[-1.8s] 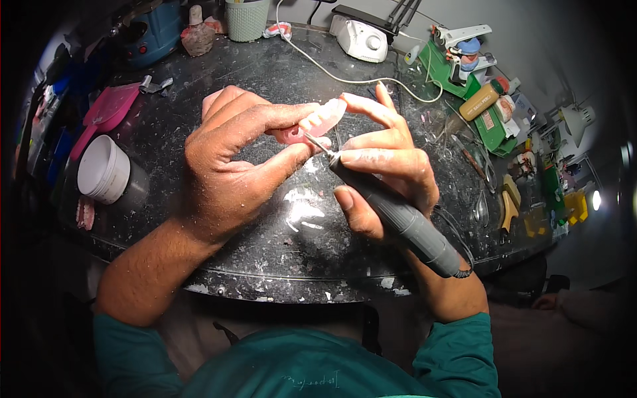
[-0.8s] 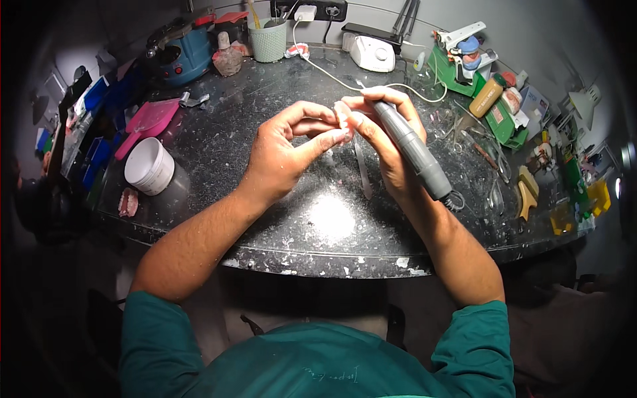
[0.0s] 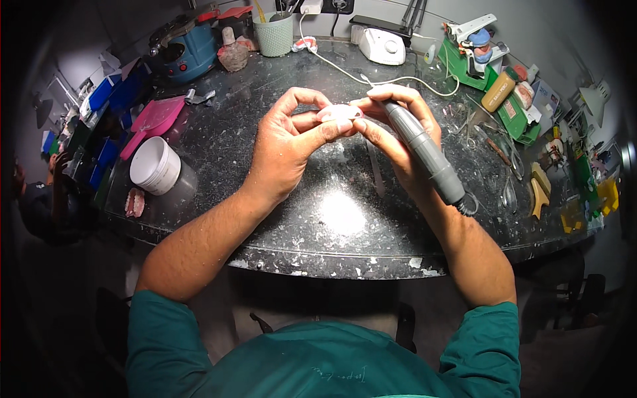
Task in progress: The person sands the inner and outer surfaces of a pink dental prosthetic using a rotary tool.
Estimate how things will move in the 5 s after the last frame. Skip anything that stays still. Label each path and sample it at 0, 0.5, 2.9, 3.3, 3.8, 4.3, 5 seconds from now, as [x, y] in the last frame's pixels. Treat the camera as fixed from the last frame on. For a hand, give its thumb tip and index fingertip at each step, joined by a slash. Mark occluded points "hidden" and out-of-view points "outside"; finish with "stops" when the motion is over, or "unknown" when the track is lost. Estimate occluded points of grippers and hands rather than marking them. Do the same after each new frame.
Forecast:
pink denture with white teeth: [339, 113] [345, 120] [362, 95] [348, 110] [344, 125] [338, 124] [344, 103]
gray corded rotary tool: [423, 149] [419, 157] [435, 144] [430, 151] [424, 153] [395, 175] [442, 166]
left hand: [337, 119]/[327, 103] [331, 117]/[331, 112] [310, 45]/[332, 17] [334, 129]/[327, 97] [335, 132]/[331, 102] [319, 115]/[320, 102] [327, 123]/[326, 94]
right hand: [359, 121]/[369, 94] [357, 123]/[366, 95] [381, 107]/[393, 85] [370, 118]/[382, 88] [367, 118]/[379, 85] [350, 139]/[358, 104] [386, 128]/[392, 91]

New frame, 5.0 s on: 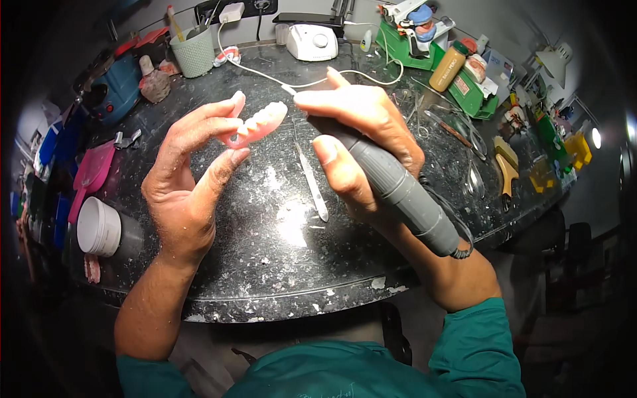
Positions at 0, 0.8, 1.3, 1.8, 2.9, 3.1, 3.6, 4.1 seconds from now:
pink denture with white teeth: [258, 125] [237, 134] [232, 148] [229, 151] stops
gray corded rotary tool: [390, 187] [390, 191] [372, 210] [373, 210] [371, 213] stops
left hand: [244, 155]/[234, 121] [218, 139]/[223, 104] [223, 147]/[231, 120] [217, 146]/[225, 123] [206, 146]/[220, 120] [206, 147]/[219, 120] stops
right hand: [313, 149]/[308, 103] [320, 175]/[325, 132] [302, 199]/[312, 145] [298, 192]/[305, 150] [296, 199]/[303, 157] [293, 201]/[301, 157] stops

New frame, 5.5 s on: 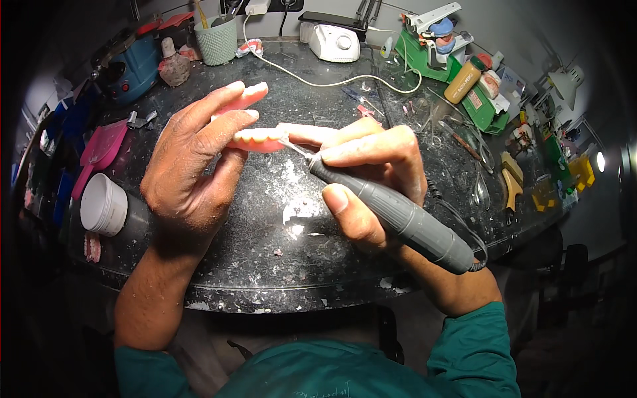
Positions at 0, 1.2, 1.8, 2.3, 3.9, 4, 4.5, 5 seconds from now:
gray corded rotary tool: [393, 213] [389, 214] [387, 215] [378, 219] [368, 230] [362, 232] stops
left hand: [235, 140]/[250, 110] [242, 141]/[254, 118] [242, 142]/[255, 121] [244, 150]/[250, 134] [250, 151]/[250, 139] [247, 151]/[248, 138] [242, 151]/[247, 135] [249, 148]/[252, 132]
right hand: [318, 190]/[333, 149] [315, 190]/[332, 149] [312, 188]/[329, 147] [305, 186]/[325, 152] [295, 197]/[317, 159] [292, 199]/[304, 165] [288, 195]/[304, 160] [291, 190]/[307, 157]

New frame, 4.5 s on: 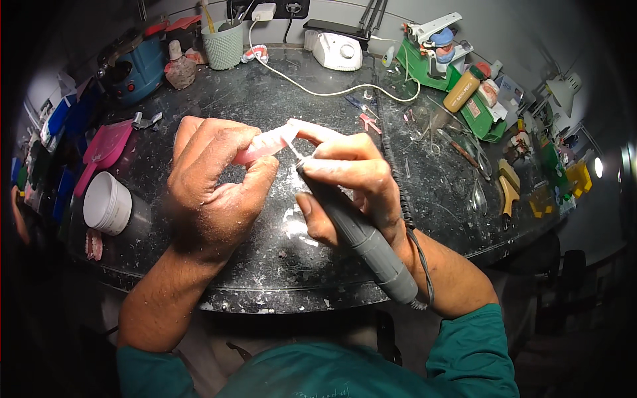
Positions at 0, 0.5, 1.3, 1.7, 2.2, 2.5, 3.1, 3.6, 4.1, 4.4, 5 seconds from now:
pink denture with white teeth: [266, 145] [265, 145] [268, 144] [269, 145] [268, 145] [268, 147] [268, 149] [269, 148] [271, 146] [273, 145] [283, 131]
gray corded rotary tool: [362, 234] [365, 231] [367, 234] [371, 233] [372, 232] [372, 233] [372, 232] [367, 232] [363, 233] [363, 233] [393, 175]
left hand: [250, 155]/[256, 140] [257, 153]/[261, 137] [259, 149]/[262, 132] [261, 148]/[267, 128] [259, 150]/[264, 129] [260, 152]/[262, 132] [263, 151]/[263, 135] [259, 151]/[262, 135] [261, 151]/[263, 136] [262, 151]/[265, 135] [262, 149]/[273, 117]
right hand: [295, 198]/[313, 165] [297, 193]/[316, 162] [298, 201]/[315, 171] [301, 202]/[318, 167] [304, 199]/[320, 170] [303, 198]/[320, 170] [303, 198]/[319, 168] [297, 204]/[312, 175] [295, 205]/[308, 175] [294, 207]/[307, 176] [323, 135]/[337, 104]

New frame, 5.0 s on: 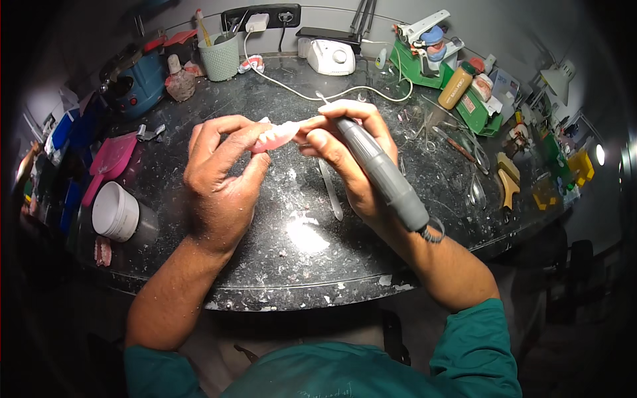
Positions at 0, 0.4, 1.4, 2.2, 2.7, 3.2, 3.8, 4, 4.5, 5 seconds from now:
pink denture with white teeth: [276, 136] [288, 133] [294, 123] [289, 122] [286, 121] [285, 121] [286, 122] [286, 121] [285, 122] [305, 135]
gray corded rotary tool: [382, 172] [389, 149] [391, 161] [378, 180] [375, 182] [366, 190] [364, 196] [361, 197] [367, 197] [385, 165]
left hand: [258, 154]/[266, 124] [278, 152]/[274, 107] [277, 146]/[277, 125] [275, 143]/[276, 124] [275, 142]/[276, 125] [273, 141]/[277, 127] [277, 143]/[280, 126] [275, 143]/[278, 128] [275, 143]/[278, 126] [286, 159]/[287, 136]
right hand: [313, 138]/[325, 108] [326, 122]/[334, 97] [337, 130]/[345, 103] [318, 151]/[328, 125] [314, 158]/[324, 129] [309, 165]/[317, 138] [303, 172]/[307, 146] [303, 172]/[306, 145] [307, 167]/[317, 135] [323, 125]/[330, 102]

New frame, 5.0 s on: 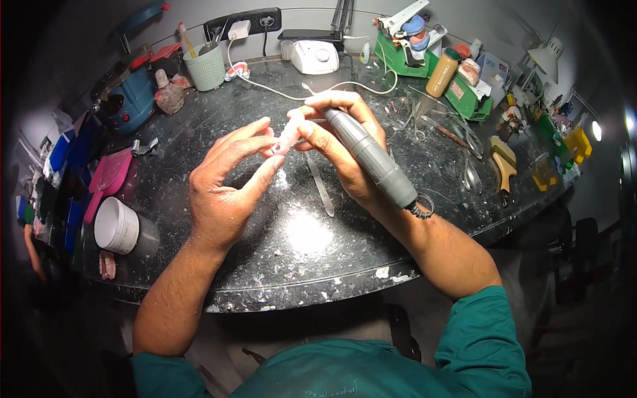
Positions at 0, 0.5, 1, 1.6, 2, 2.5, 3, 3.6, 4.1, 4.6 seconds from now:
pink denture with white teeth: [289, 135] [278, 133] [272, 129] [270, 130] stops
gray corded rotary tool: [370, 157] [375, 160] [360, 186] [355, 189] [360, 187] [367, 189] [372, 184] [369, 185] [365, 188] [361, 189]
left hand: [274, 160]/[272, 138] [270, 156]/[267, 136] [263, 148]/[262, 130] [263, 149]/[264, 133] [260, 149]/[257, 128] [261, 150]/[261, 128] [260, 149]/[262, 129] [256, 150]/[258, 131] [253, 149]/[254, 132] [258, 150]/[257, 132]
right hand: [305, 124]/[311, 101] [308, 130]/[312, 99] [303, 160]/[300, 132] [295, 166]/[294, 139] [302, 161]/[302, 131] [304, 164]/[305, 133] [308, 158]/[310, 130] [303, 162]/[307, 135] [304, 164]/[301, 140] [300, 167]/[301, 139]

